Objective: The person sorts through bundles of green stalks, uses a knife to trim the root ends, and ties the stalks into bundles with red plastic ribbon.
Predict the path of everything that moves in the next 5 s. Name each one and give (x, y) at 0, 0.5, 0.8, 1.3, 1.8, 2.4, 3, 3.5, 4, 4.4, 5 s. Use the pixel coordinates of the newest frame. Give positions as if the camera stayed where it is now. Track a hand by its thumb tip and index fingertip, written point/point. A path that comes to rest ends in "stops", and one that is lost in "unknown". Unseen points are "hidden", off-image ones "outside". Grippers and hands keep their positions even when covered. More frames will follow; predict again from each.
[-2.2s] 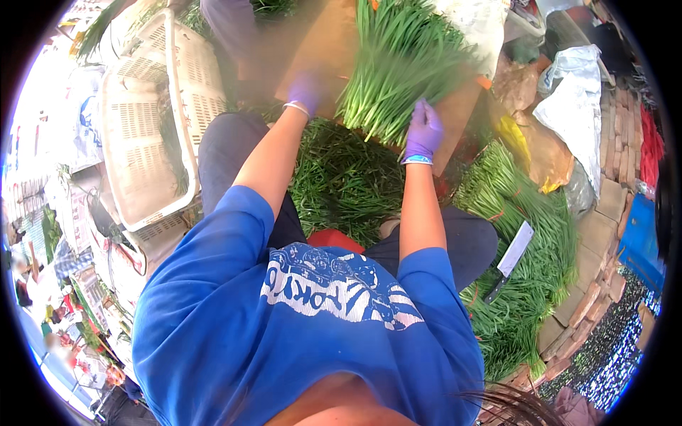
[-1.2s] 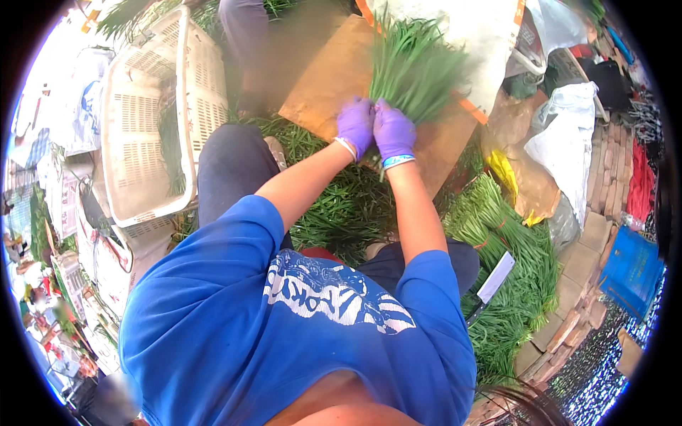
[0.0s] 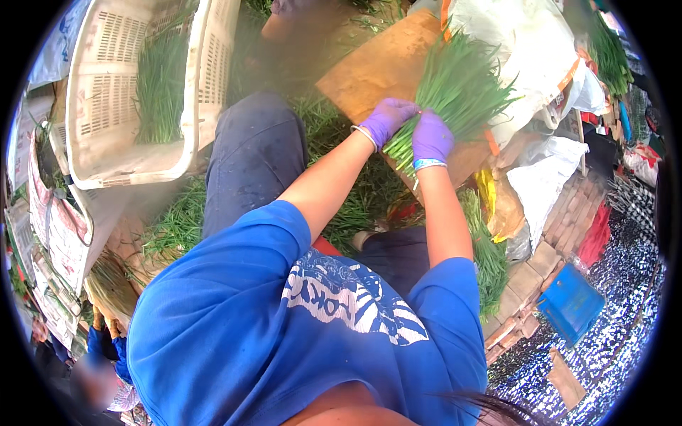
large bundle of green stalks: (448, 104) (450, 105) (451, 109) (446, 103) (436, 90) (451, 144) (468, 111) (481, 109) (451, 109) (452, 118) (452, 118)
red plastic ribbon tie: hidden hidden hidden (423, 123) (416, 117) hidden hidden (446, 135) (434, 123) (439, 128) (439, 128)
left hand: (418, 112)/(421, 114) (422, 122)/(421, 118) (423, 122)/(422, 121) (407, 109)/(405, 107) (412, 106)/(409, 98) (432, 175)/(433, 139) (409, 130)/(423, 108) (458, 122)/(461, 88) (408, 113)/(401, 106) (367, 110)/(366, 105) (373, 91)/(372, 78)
right hand: (425, 116)/(427, 119) (427, 119)/(428, 123) (426, 119)/(426, 123) (412, 118)/(449, 129) (389, 104)/(433, 122) (437, 161)/(447, 142) (440, 157)/(450, 131) (486, 131)/(471, 117) (406, 161)/(397, 168) (454, 356)/(452, 339) (401, 312)/(394, 307)

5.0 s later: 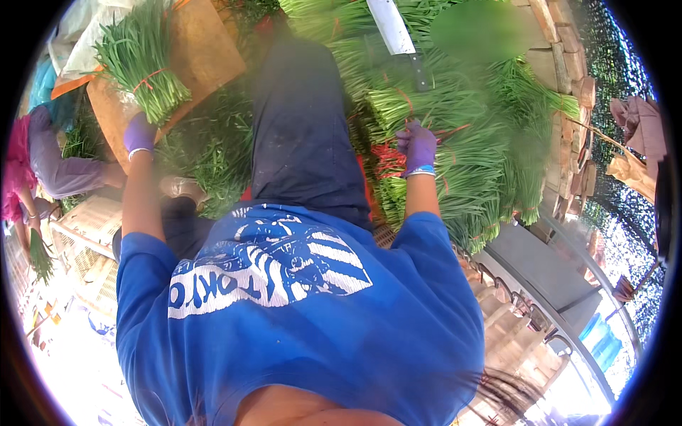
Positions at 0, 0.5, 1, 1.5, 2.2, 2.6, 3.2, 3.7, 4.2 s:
large bundle of green stalks: (144, 64) (144, 64) (148, 68) (136, 75) (146, 72) (154, 59) (113, 130) (131, 113) (146, 121)
cleaver with black handle: (396, 34) (396, 34) (396, 34) (396, 34) (396, 34) (396, 34) (389, 35) outside (193, 42)
red plastic ribbon tie: (148, 80) (148, 80) (151, 89) (138, 108) (160, 104) (149, 111) (132, 124) hidden hidden
left hand: (152, 118)/(146, 117) (165, 125)/(160, 119) (155, 109)/(139, 115) (168, 114)/(129, 107) (160, 105)/(137, 106) (168, 94)/(140, 94) (146, 126)/(152, 110) (188, 96)/(159, 58) (200, 86)/(171, 58)
right hand: (415, 121)/(408, 125) (394, 78)/(397, 72) (170, 82)/(158, 85) (158, 101)/(159, 107) (182, 100)/(191, 103) (191, 100)/(204, 98) (400, 61)/(412, 58) (372, 33)/(367, 33) (211, 70)/(218, 65)

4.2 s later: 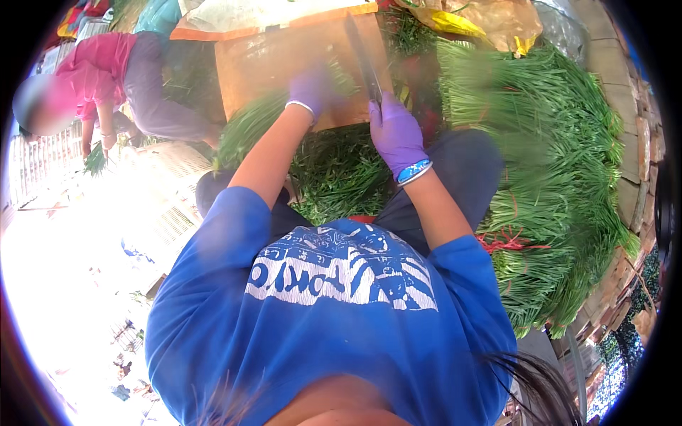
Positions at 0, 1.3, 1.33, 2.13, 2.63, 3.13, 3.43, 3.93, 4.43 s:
large bundle of green stalks: (279, 110) (272, 118) (273, 120) (265, 113) (293, 115) (295, 122) (303, 128) (309, 115) (309, 102)
cleaver with black handle: (364, 64) (349, 87) (351, 89) (341, 58) (309, 34) stops
left hand: (345, 102)/(324, 59) (346, 103)/(327, 79) (344, 102)/(326, 78) (343, 100)/(321, 65) (269, 115)/(239, 84) (339, 101)/(313, 74) (349, 106)/(329, 89) (348, 96)/(333, 80) (245, 171)/(237, 162)
right hand: (375, 104)/(381, 101) (364, 116)/(363, 118) (366, 118)/(365, 120) (353, 81)/(352, 88) (311, 60)/(326, 39) (321, 84)/(331, 105) (341, 100)/(343, 112) (329, 47)/(331, 53) (313, 77)/(313, 69)

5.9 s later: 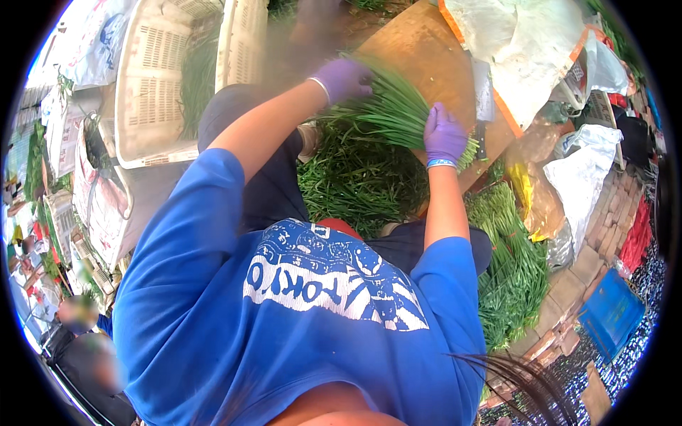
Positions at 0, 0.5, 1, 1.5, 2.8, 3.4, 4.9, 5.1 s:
large bundle of green stalks: (403, 112) (398, 110) (396, 108) (384, 106) (397, 154) (356, 76) (408, 400) (407, 388)
bunch of red plastic ribbons: (421, 324) (421, 324) (421, 324) (421, 324) (421, 324) (421, 324) (413, 315) (410, 313)
left hand: (373, 93)/(372, 76) (374, 103)/(386, 77) (387, 86)/(380, 76) (264, 38)/(256, 35) (392, 195)/(401, 162) (328, 132)/(336, 122) (406, 290)/(410, 285) (403, 284)/(404, 278)
right hand: (435, 111)/(438, 110) (432, 112)/(437, 111) (427, 109)/(431, 111) (405, 138)/(425, 93) (412, 182)/(438, 170) (498, 206)/(501, 210) (423, 393)/(439, 386) (420, 385)/(437, 379)

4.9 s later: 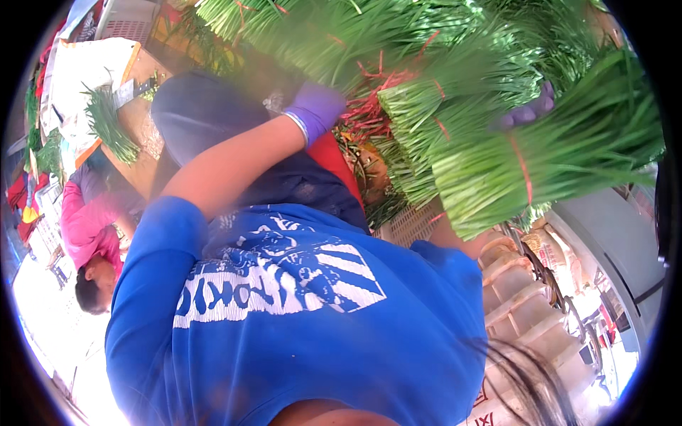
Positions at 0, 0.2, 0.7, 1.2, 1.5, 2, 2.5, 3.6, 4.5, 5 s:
large bundle of green stalks: (554, 154) (524, 142) (563, 165) (502, 54) (440, 44) (409, 68) stops
bunch of red plastic ribbons: (371, 101) (364, 105) (326, 113) (198, 178) (201, 164) (211, 165) (214, 159) (230, 150) (544, 59) (459, 116)
single red plastic ribbon: hidden hidden hidden hidden hidden hidden hidden hidden (267, 209) (306, 259)
red plastic ribbon tie: (522, 168) (501, 158) (542, 174) (473, 59) (432, 68) (376, 86) (376, 86) (376, 86) (376, 86) hidden
left hand: (335, 108)/(333, 101) (324, 115)/(317, 112) (143, 246)/(136, 251) (108, 291)/(112, 292) (111, 294)/(115, 292) (107, 303)/(110, 298) (107, 301)/(109, 293) (121, 260)/(118, 243) (403, 103)/(573, 14) unknown
right hand: (555, 112)/(534, 70) (531, 111)/(511, 72) (564, 124)/(555, 94) (513, 53)/(485, 19) (407, 40)/(446, 41) (382, 135)/(393, 127) (356, 167)/(360, 163) (359, 155)/(361, 161) (284, 245)/(296, 239) (318, 212)/(319, 240)

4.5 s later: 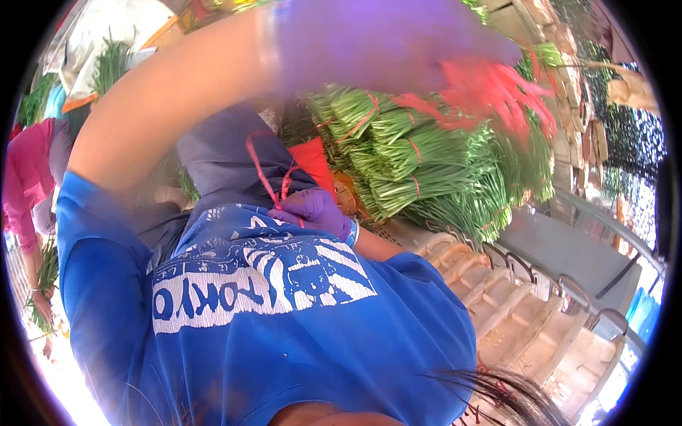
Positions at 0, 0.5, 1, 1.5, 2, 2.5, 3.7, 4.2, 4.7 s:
small bunch of green stalks: (109, 67) (109, 67) (109, 67) (109, 67) (109, 67) (109, 67) (123, 103) (140, 64) (121, 65)
bunch of red plastic ribbons: (492, 91) (427, 143) (427, 143) (427, 143) (427, 143) hidden hidden hidden hidden
single red plastic ribbon: (266, 181) (309, 216) (257, 137) (176, 166) (126, 188) hidden (126, 121) (119, 111) (104, 92)
left hand: (429, 71)/(499, 41) (370, 25)/outside (246, 180)/(250, 148) (139, 214)/(148, 202) (125, 196)/(136, 185) (73, 243)/(71, 232) (136, 123)/(133, 118) (112, 108)/(105, 100) (114, 92)/(119, 89)
right hand: (275, 218)/(285, 219) (333, 168)/(325, 197) (296, 97)/(301, 140) (482, 115)/(470, 137) (399, 125)/(423, 100) (139, 152)/(145, 137) (127, 123)/(142, 120) (143, 94)/(138, 78) (124, 108)/(116, 82)

